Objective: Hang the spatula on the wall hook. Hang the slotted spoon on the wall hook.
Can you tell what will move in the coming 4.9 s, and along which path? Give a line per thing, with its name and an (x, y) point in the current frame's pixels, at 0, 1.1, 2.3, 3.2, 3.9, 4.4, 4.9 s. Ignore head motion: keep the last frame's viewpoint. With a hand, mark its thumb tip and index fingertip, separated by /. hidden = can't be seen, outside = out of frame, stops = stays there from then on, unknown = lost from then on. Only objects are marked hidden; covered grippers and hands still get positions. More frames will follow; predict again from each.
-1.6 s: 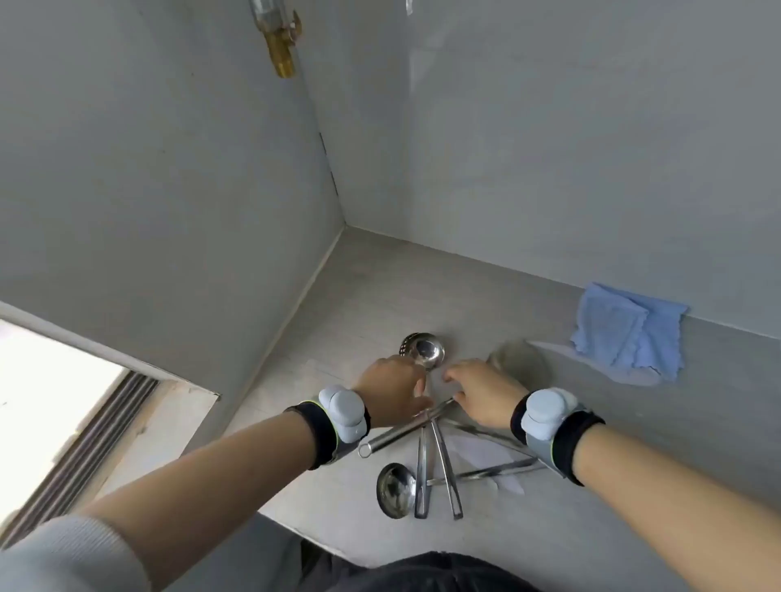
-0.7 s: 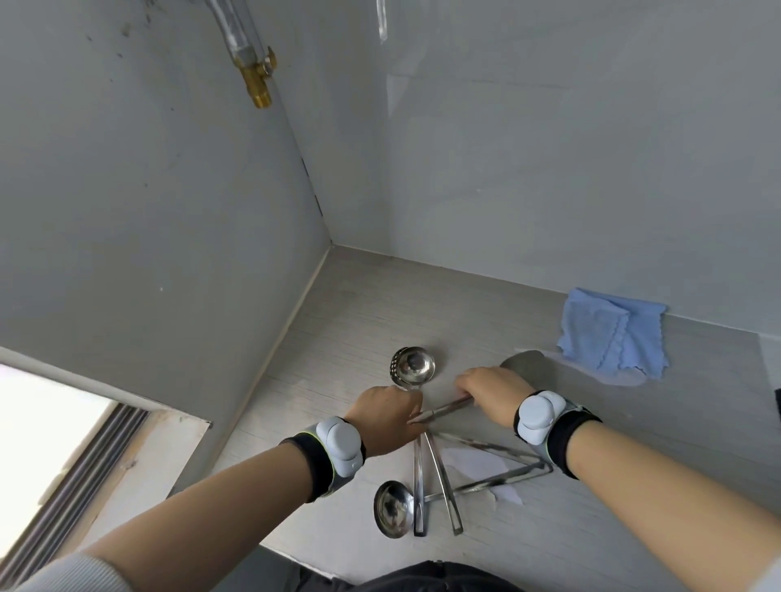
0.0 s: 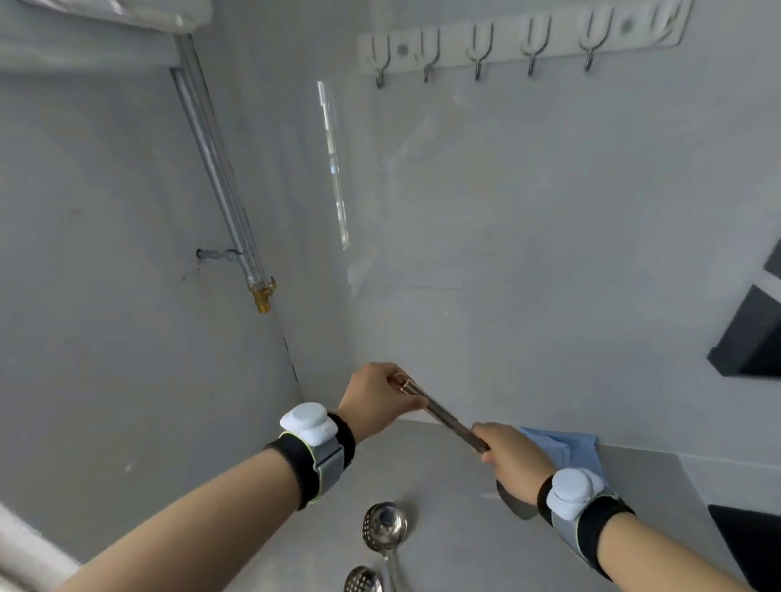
steel spatula: (470, 439) (567, 214) (572, 203) (564, 193) stops
steel slotted spoon: (395, 571) (395, 571) (395, 571) (395, 571) (395, 571) (395, 571) outside
left hand: (426, 402)/(406, 397) (575, 218)/(558, 154) (578, 231)/(566, 190) (521, 361)/(522, 329) (429, 576)/(439, 553) outside outside
right hand: (493, 455)/(485, 457) (578, 226)/(554, 231) (569, 229)/(564, 231) (543, 316)/(537, 312) (467, 550)/(456, 548) outside outside

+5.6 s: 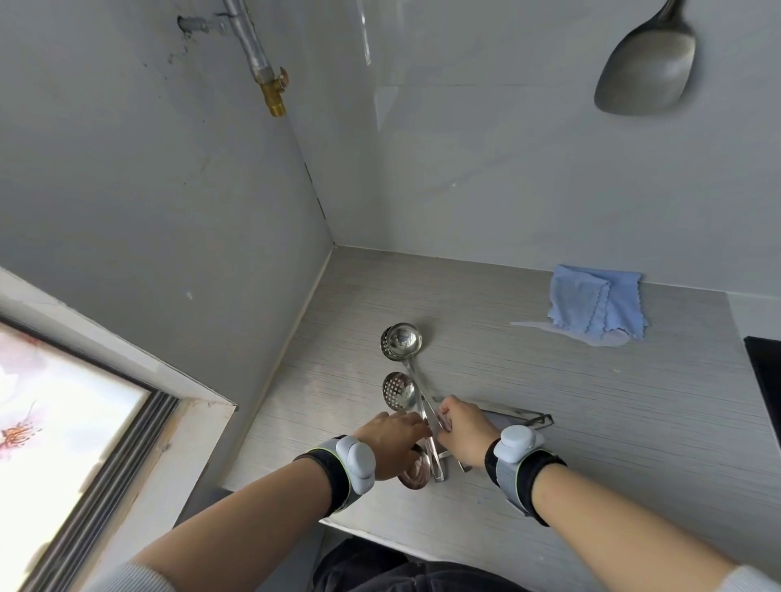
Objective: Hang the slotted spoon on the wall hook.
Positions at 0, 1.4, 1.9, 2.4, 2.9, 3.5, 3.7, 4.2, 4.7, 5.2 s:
steel slotted spoon: (430, 403) (420, 322) (442, 239) (518, 42) outside outside outside outside outside outside
left hand: (416, 448)/(433, 426) (398, 324)/(404, 309) (429, 231)/(431, 233) (501, 74)/(500, 81) outside outside outside outside outside (528, 28)/(516, 38)
right hand: (439, 427)/(442, 413) (451, 344)/(443, 356) (486, 226)/(450, 238) outside/(540, 1) outside outside outside outside outside (577, 16)/(567, 1)

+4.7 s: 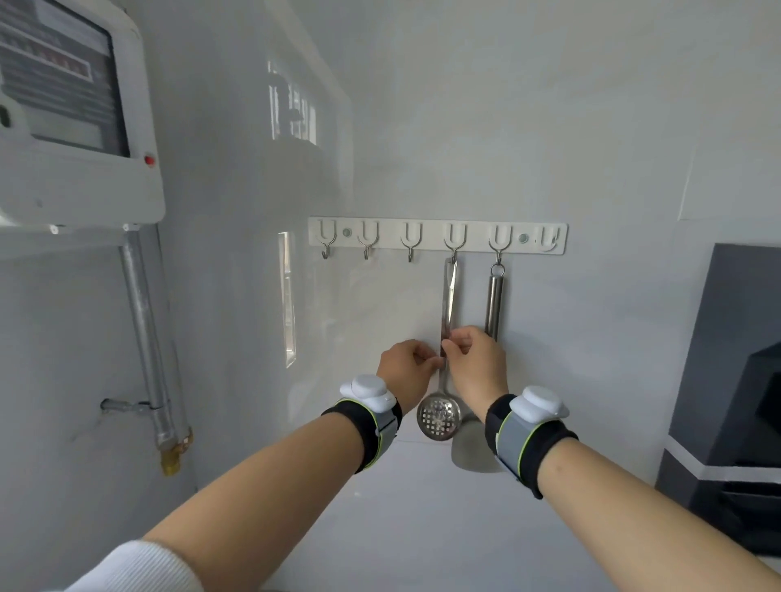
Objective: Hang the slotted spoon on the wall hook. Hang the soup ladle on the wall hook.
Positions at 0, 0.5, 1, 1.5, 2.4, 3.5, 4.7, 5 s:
steel soup ladle: hidden hidden hidden hidden outside outside (374, 463) (394, 408)
left hand: (439, 360)/(437, 364) (385, 433)/(378, 436) outside outside outside outside (366, 465)/(366, 470) (381, 410)/(380, 412)
right hand: (449, 342)/(452, 337) (415, 430)/(408, 419) outside outside outside outside (387, 416)/(386, 415) (400, 357)/(395, 357)

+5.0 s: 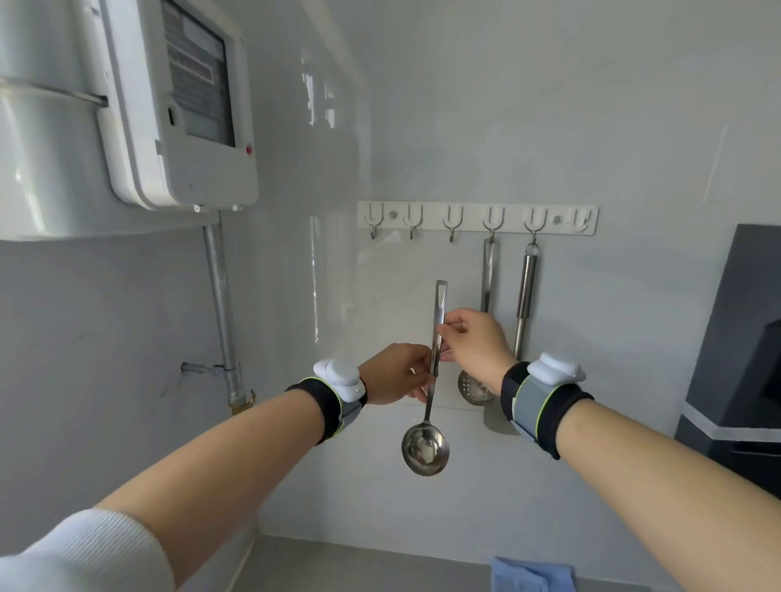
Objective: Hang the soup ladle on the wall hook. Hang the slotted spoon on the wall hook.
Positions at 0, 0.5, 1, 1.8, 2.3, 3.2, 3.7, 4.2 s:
steel soup ladle: (433, 376) (448, 326) (451, 319) (446, 317) stops
left hand: (427, 375)/(425, 376) (442, 323)/(439, 327) (442, 316)/(438, 320) (441, 335)/(440, 332) (429, 424)/(425, 410) outside outside outside
right hand: (444, 328)/(439, 328) (457, 275)/(453, 271) (457, 269)/(454, 266) (464, 302)/(464, 289) (445, 400)/(436, 394) outside outside outside

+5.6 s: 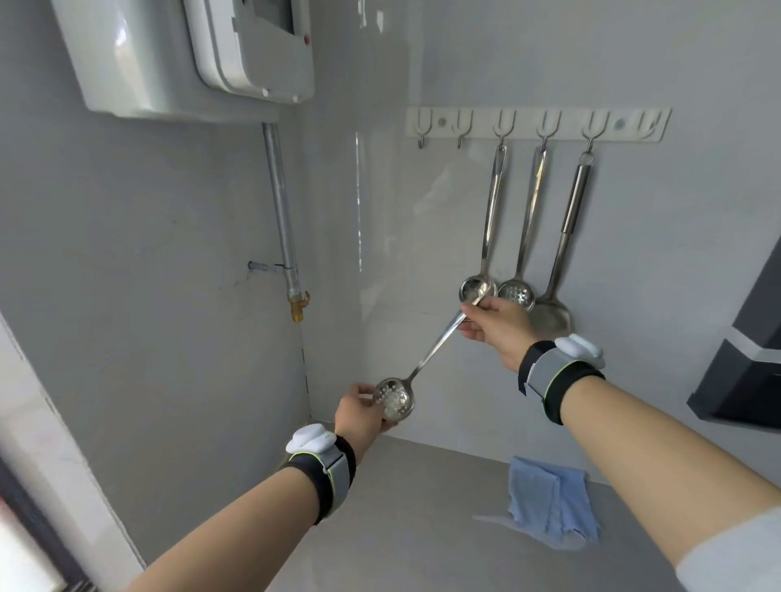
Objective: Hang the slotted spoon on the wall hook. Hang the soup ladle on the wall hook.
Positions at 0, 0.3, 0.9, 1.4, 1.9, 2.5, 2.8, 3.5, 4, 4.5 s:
steel slotted spoon: (434, 349) (450, 290) (453, 235) (453, 248) (456, 242) stops
steel soup ladle: outside outside outside outside outside outside outside outside outside (427, 581)
left hand: (379, 409)/(379, 396) (422, 354)/(416, 337) (446, 299)/(433, 281) (441, 310)/(430, 290) (439, 312)/(426, 288) (417, 375)/(414, 351) (392, 450)/(395, 436) outside outside outside
right hand: (461, 308)/(463, 313) (455, 256)/(451, 257) (456, 196)/(449, 198) (449, 206)/(444, 210) (456, 233)/(457, 224) (449, 325)/(445, 314) (437, 428)/(431, 421) outside outside (442, 581)/(446, 569)

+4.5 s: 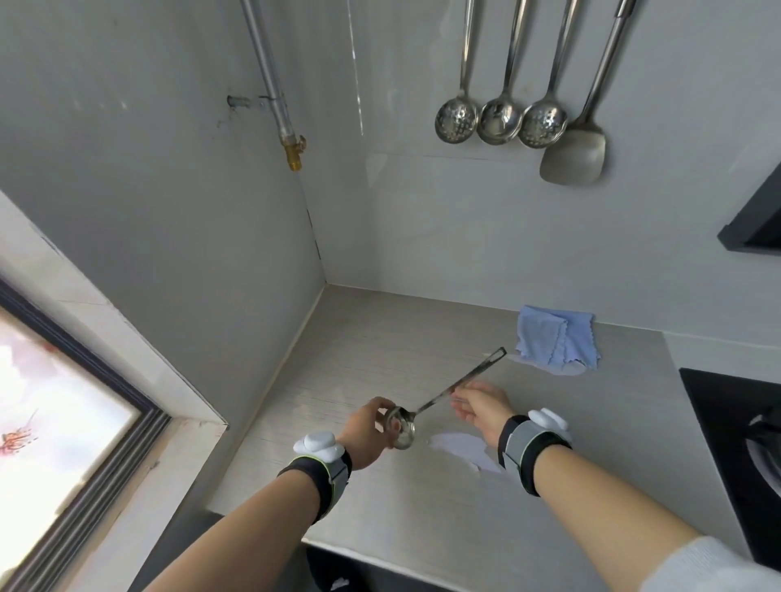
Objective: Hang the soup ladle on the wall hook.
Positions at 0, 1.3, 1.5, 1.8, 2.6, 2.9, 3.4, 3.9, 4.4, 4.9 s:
steel soup ladle: (442, 397) (435, 80) (429, 35) (429, 15) (420, 40) (421, 57) (425, 48) (424, 57) stops
left hand: (397, 422)/(394, 411) (425, 182)/(408, 144) (428, 140)/(407, 103) (425, 118)/(404, 80) (420, 131)/(400, 96) (413, 141)/(396, 112) (417, 132)/(406, 116) (411, 163)/(405, 154) (425, 282)/(432, 271) (429, 357)/(428, 343)
right hand: (456, 397)/(459, 389) (437, 124)/(435, 98) (434, 79)/(431, 52) (435, 58)/(431, 27) (425, 74)/(422, 42) (427, 98)/(422, 71) (434, 125)/(425, 101) (456, 175)/(442, 159) (511, 299)/(504, 291) (523, 338)/(535, 337)

